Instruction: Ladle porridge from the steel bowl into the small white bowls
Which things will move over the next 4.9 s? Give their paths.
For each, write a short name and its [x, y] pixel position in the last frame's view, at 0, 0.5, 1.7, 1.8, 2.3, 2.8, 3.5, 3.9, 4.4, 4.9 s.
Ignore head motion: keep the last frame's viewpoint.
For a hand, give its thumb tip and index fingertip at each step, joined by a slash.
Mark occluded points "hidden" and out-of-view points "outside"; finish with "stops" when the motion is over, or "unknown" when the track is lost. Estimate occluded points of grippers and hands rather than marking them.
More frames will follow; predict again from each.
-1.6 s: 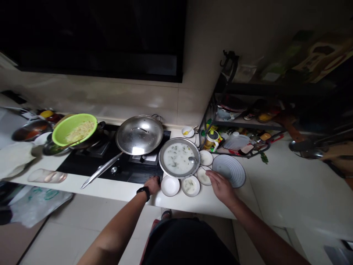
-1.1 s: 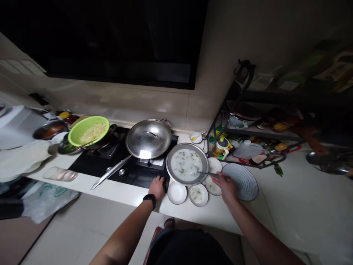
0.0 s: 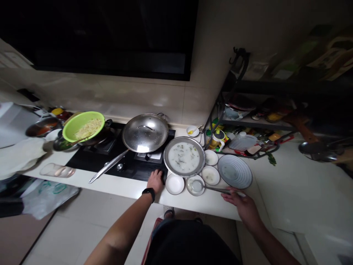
long-handled steel ladle: [213, 189] [205, 168] [208, 164] [213, 166] [226, 180] [212, 168] [203, 164] [220, 159] [222, 161] [201, 163]
right hand: [230, 188]/[226, 189] [216, 179]/[209, 177] [224, 163]/[223, 165] [231, 166]/[230, 168] [243, 182]/[240, 183] [224, 177]/[218, 175] [217, 161]/[217, 163] [240, 162]/[241, 165] [227, 168]/[224, 167] [209, 162]/[207, 163]

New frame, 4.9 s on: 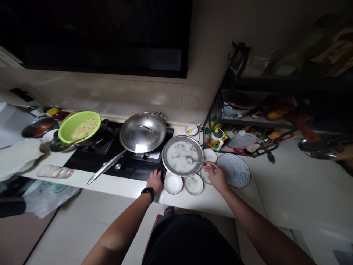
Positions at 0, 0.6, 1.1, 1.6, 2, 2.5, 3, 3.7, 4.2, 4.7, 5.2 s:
long-handled steel ladle: [200, 163] [212, 164] [244, 173] [215, 161] [199, 161] [204, 160] [224, 158] [199, 160] [199, 162] [207, 178] [204, 188]
right hand: [207, 162]/[205, 163] [231, 165]/[231, 168] [263, 180]/[260, 180] [226, 174]/[219, 170] [206, 158]/[205, 160] [218, 158]/[218, 160] [238, 156]/[237, 159] [206, 162]/[204, 162] [211, 160]/[211, 162] [227, 177]/[225, 177] [219, 205]/[209, 201]

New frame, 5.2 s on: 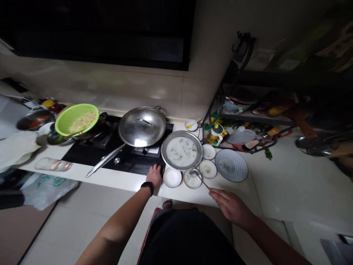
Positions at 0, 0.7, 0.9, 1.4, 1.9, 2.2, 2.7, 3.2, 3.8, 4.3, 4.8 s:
long-handled steel ladle: [203, 182] [197, 160] [201, 159] [223, 172] [207, 160] [194, 156] [199, 159] [221, 152] [208, 153] [201, 156] [214, 154]
right hand: [217, 198]/[208, 193] [209, 156]/[209, 159] [214, 157]/[214, 159] [243, 172]/[239, 174] [218, 176]/[210, 172] [200, 159]/[198, 159] [212, 157]/[211, 159] [238, 154]/[239, 157] [216, 165]/[209, 161] [212, 153]/[212, 156] [230, 155]/[231, 157]

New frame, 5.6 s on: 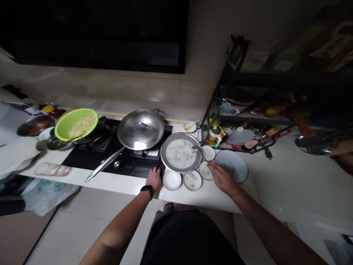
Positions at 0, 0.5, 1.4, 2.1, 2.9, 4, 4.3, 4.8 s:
long-handled steel ladle: [203, 156] [198, 162] [221, 174] [196, 158] [205, 161] [200, 159] [196, 159] [202, 164]
right hand: [211, 170]/[204, 166] [208, 158]/[208, 161] [237, 177]/[234, 178] [203, 159]/[200, 159] [221, 160]/[220, 162] [207, 171]/[204, 167] [204, 157]/[203, 159] [216, 163]/[215, 164]

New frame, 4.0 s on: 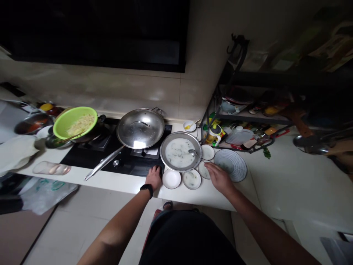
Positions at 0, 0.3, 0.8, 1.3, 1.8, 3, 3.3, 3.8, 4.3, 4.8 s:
long-handled steel ladle: [200, 158] [196, 158] [201, 162] [210, 181] [199, 170] [205, 165] [210, 178] [202, 171] [198, 158] [201, 158]
right hand: [207, 169]/[203, 166] [203, 156]/[202, 158] [215, 161]/[214, 163] [227, 180]/[224, 180] [212, 190]/[201, 184] [222, 163]/[221, 164] [227, 175]/[225, 176] [215, 189]/[205, 184] [207, 154]/[207, 157] [215, 157]/[215, 158]

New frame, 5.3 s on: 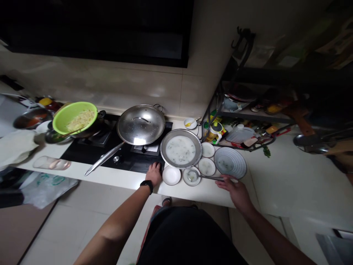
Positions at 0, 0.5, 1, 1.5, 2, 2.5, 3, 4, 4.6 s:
long-handled steel ladle: [209, 177] [200, 160] [195, 158] [206, 164] [204, 181] [194, 154] [198, 157] [217, 170] [197, 158]
right hand: [223, 175]/[220, 177] [209, 173]/[202, 170] [205, 154]/[205, 156] [223, 163]/[221, 164] [217, 197]/[208, 193] [200, 157]/[199, 156] [209, 155]/[210, 158] [225, 186]/[222, 180] [207, 153]/[207, 156]

